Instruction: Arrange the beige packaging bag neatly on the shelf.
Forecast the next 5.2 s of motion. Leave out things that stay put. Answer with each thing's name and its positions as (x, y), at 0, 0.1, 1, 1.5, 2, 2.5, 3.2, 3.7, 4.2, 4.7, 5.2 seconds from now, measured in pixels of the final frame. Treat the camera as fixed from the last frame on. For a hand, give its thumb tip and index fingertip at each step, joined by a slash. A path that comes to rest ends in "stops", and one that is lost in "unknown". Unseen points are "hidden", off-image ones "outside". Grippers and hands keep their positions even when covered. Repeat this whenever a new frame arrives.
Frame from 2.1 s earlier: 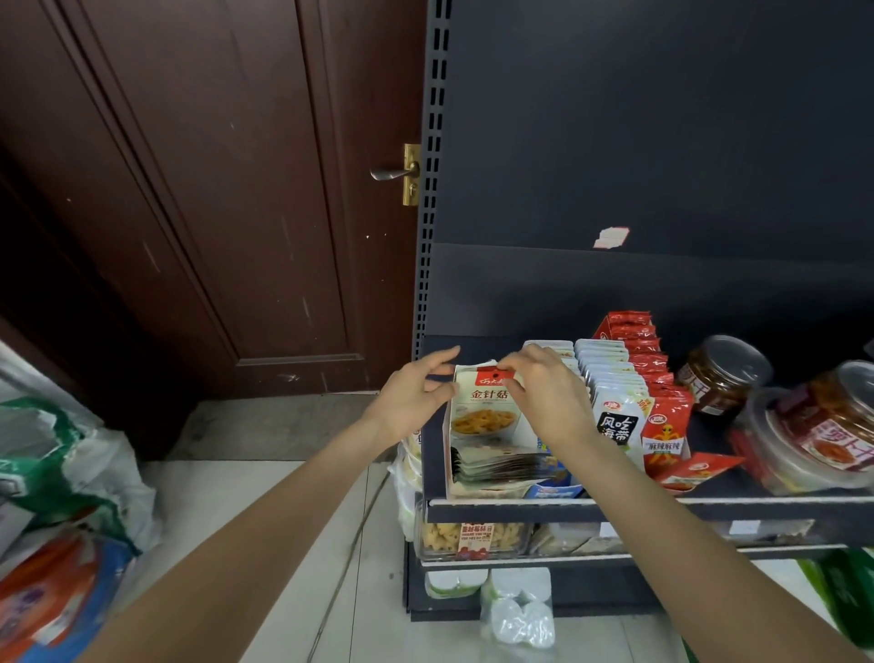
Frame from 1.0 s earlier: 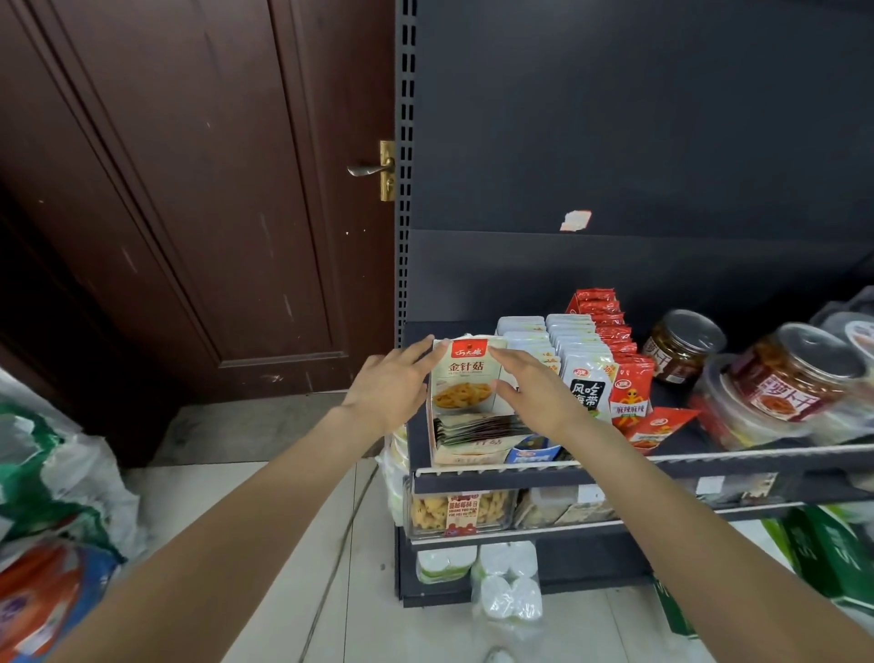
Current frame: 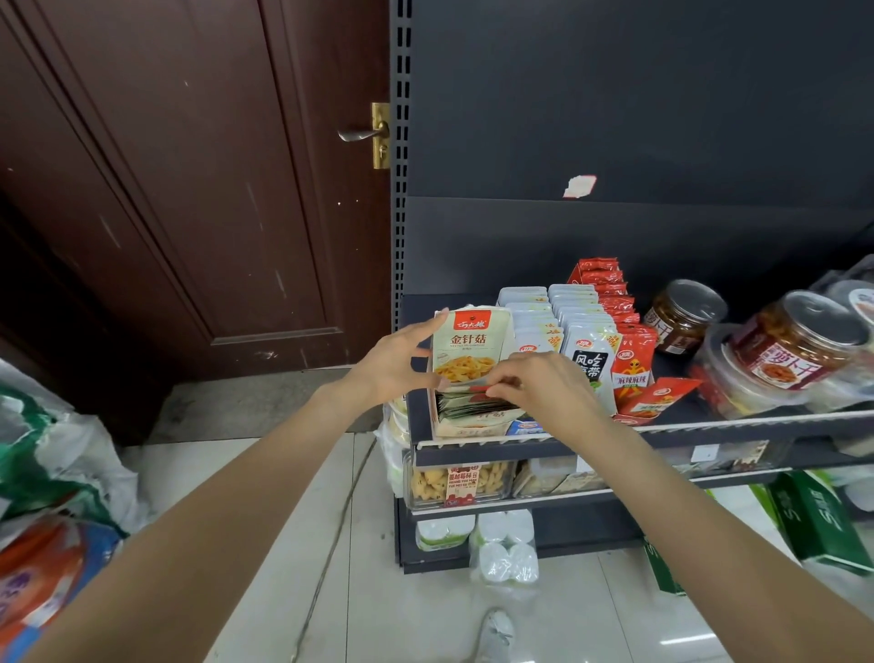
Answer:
beige enoki mushroom snack bag: (471, 387) (475, 379) (564, 314) (558, 309) (542, 317) (536, 339) (526, 304) (493, 319) (481, 311) (486, 388) (486, 388)
left hand: (445, 384)/(449, 306) (448, 372)/(448, 305) (429, 298)/(438, 322) (435, 322)/(428, 289) (423, 334)/(423, 246) (419, 347)/(429, 295) (428, 339)/(430, 303) (427, 355)/(440, 313) (436, 351)/(438, 305) (443, 377)/(443, 328) (453, 382)/(448, 339)
right hand: (487, 382)/(482, 377) (493, 374)/(489, 373) (579, 278)/(573, 273) (592, 290)/(568, 270) (562, 319)/(577, 250) (584, 307)/(559, 280) (534, 313)/(529, 306) (494, 318)/(478, 323) (491, 315)/(486, 306) (496, 386)/(484, 375) (488, 417)/(479, 394)

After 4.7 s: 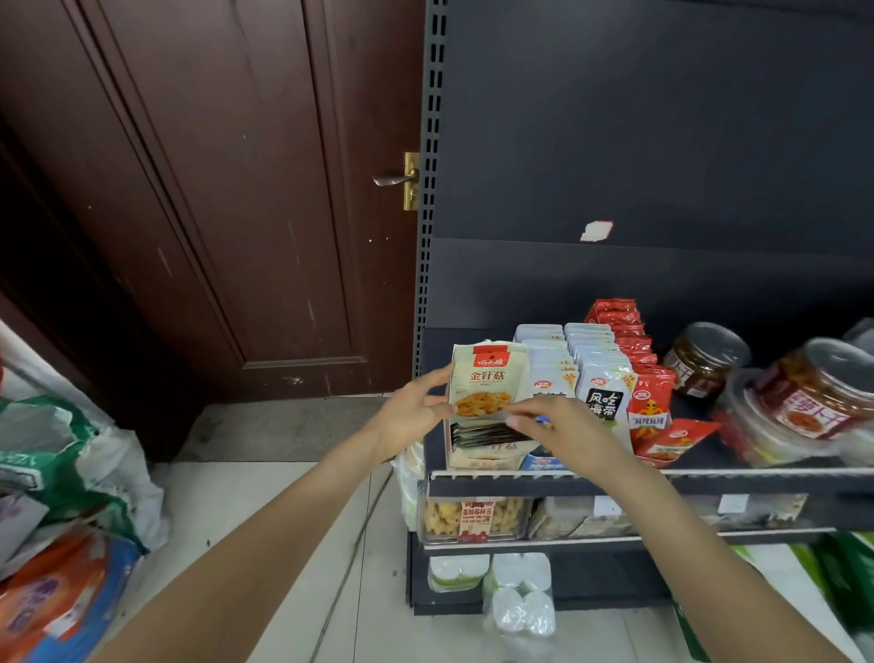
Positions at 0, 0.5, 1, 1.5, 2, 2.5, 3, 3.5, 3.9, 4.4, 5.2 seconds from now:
beige enoki mushroom snack bag: hidden hidden (489, 433) (520, 378) (520, 356) (509, 363) (504, 372) (501, 382) (492, 387) (487, 374) (486, 379)
left hand: (457, 407)/(459, 361) (466, 413)/(464, 371) (472, 398)/(466, 367) (445, 353)/(452, 362) (457, 372)/(454, 321) (447, 390)/(441, 305) (445, 386)/(460, 369) (454, 366)/(459, 331) (459, 358)/(463, 338) (455, 360)/(462, 338) (478, 433)/(464, 366)
right hand: (508, 419)/(498, 408) (499, 448)/(491, 426) (512, 438)/(503, 425) (567, 358)/(555, 349) (600, 360)/(575, 336) (562, 396)/(583, 321) (574, 357)/(560, 349) (532, 352)/(518, 350) (502, 362)/(487, 363) (499, 345)/(502, 338) (494, 437)/(482, 416)

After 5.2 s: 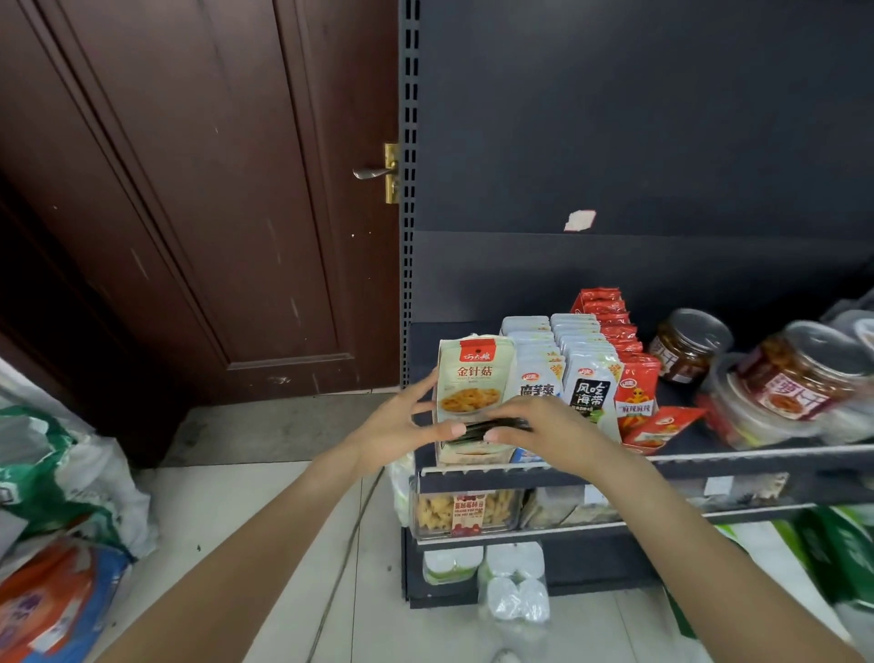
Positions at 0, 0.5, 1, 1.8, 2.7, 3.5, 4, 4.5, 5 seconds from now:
beige enoki mushroom snack bag: hidden hidden (484, 421) (511, 387) (519, 391) (481, 376) (472, 361) (472, 396) (472, 396)
left hand: (466, 429)/(450, 362) (462, 446)/(443, 374) (466, 438)/(446, 373) (447, 374)/(449, 369) (444, 405)/(439, 330) (470, 389)/(452, 334) (458, 381)/(451, 331) (465, 385)/(457, 352) (481, 428)/(485, 419)
right hand: (482, 432)/(470, 411) (511, 451)/(495, 431) (520, 405)/(508, 395) (569, 355)/(567, 338) (586, 374)/(570, 334) (512, 359)/(499, 354) (502, 339)/(499, 334) (514, 369)/(511, 348) (508, 433)/(514, 403)

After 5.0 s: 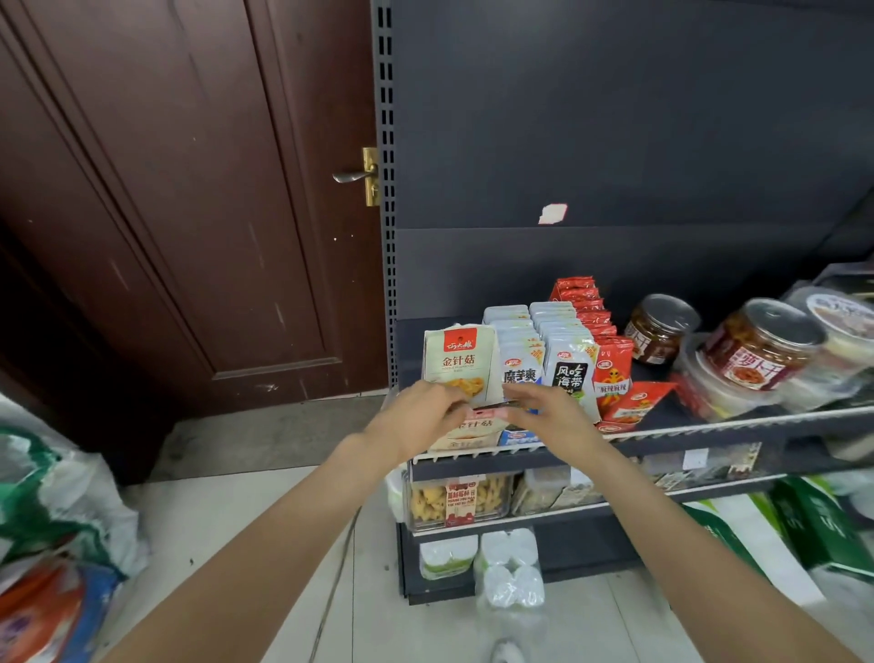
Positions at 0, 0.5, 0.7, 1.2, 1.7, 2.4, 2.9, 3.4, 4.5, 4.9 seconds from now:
beige enoki mushroom snack bag: hidden (481, 409) (477, 401) (442, 352) (429, 329) (432, 340) (443, 363) (455, 356) (459, 359) (463, 362)
left hand: (467, 409)/(471, 402) (462, 416)/(468, 405) (453, 402)/(462, 393) (394, 325)/(404, 324) (360, 318)/(379, 303) (360, 355)/(390, 307) (414, 337)/(419, 341) (438, 333)/(447, 328) (452, 366)/(458, 332) (465, 418)/(472, 408)
right hand: (493, 413)/(498, 386) (491, 411)/(490, 401) (494, 408)/(488, 400) (499, 358)/(504, 345) (499, 350)/(499, 316) (507, 360)/(495, 320) (491, 387)/(484, 388) (496, 401)/(492, 400) (497, 407)/(496, 396) (502, 414)/(508, 397)

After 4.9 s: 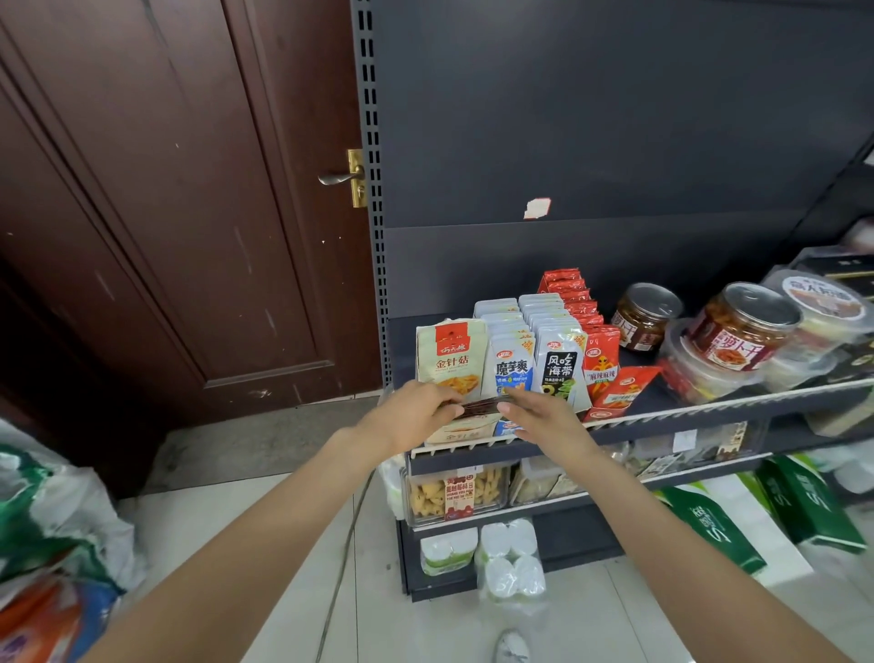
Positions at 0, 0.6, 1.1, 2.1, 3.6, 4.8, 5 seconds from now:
beige enoki mushroom snack bag: hidden (449, 380) (437, 343) (443, 344) (452, 372) (447, 354) (447, 354)
left hand: (460, 409)/(467, 400) (418, 364)/(429, 357) (382, 337)/(391, 333) (384, 369)/(378, 298) (432, 359)/(458, 337) (466, 416)/(473, 392) (458, 409)/(468, 398)
right hand: (497, 404)/(502, 387) (495, 397)/(496, 388) (506, 326)/(485, 350) (503, 366)/(507, 306) (483, 396)/(490, 373) (486, 402)/(496, 384) (485, 399)/(498, 385)

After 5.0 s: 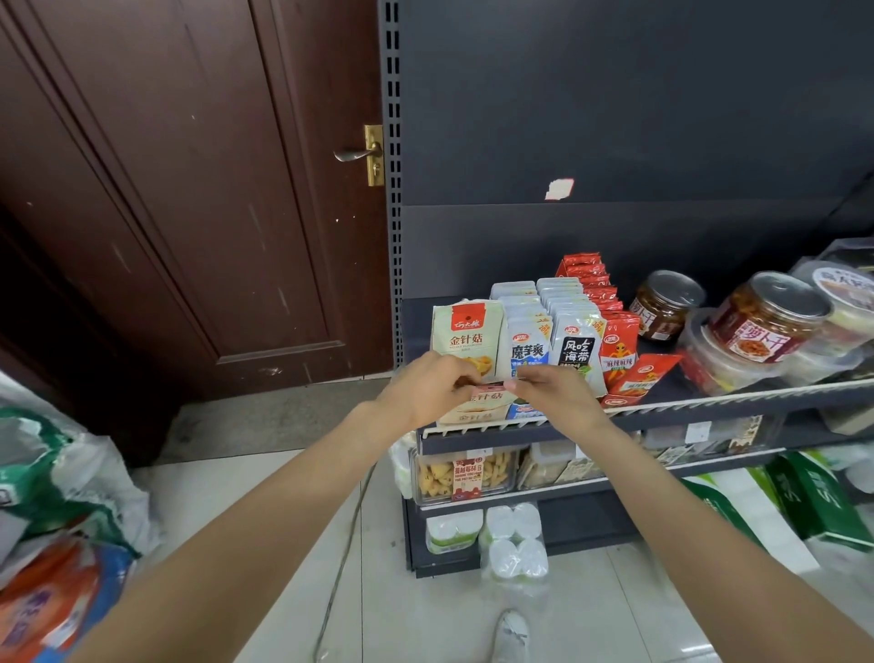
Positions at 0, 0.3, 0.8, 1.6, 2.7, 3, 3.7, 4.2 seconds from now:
beige enoki mushroom snack bag: hidden (474, 369) (462, 328) (474, 316) (470, 350) (469, 342) stops
left hand: (474, 390)/(483, 379) (457, 364)/(468, 356) (415, 308)/(424, 308) (415, 345)/(406, 269) (438, 325)/(441, 324) (447, 326)/(455, 315) (443, 347)/(468, 297) (481, 367)/(486, 343)
right hand: (502, 381)/(514, 368) (507, 382)/(513, 372) (529, 313)/(512, 341) (527, 352)/(530, 277) (512, 366)/(510, 370) stops

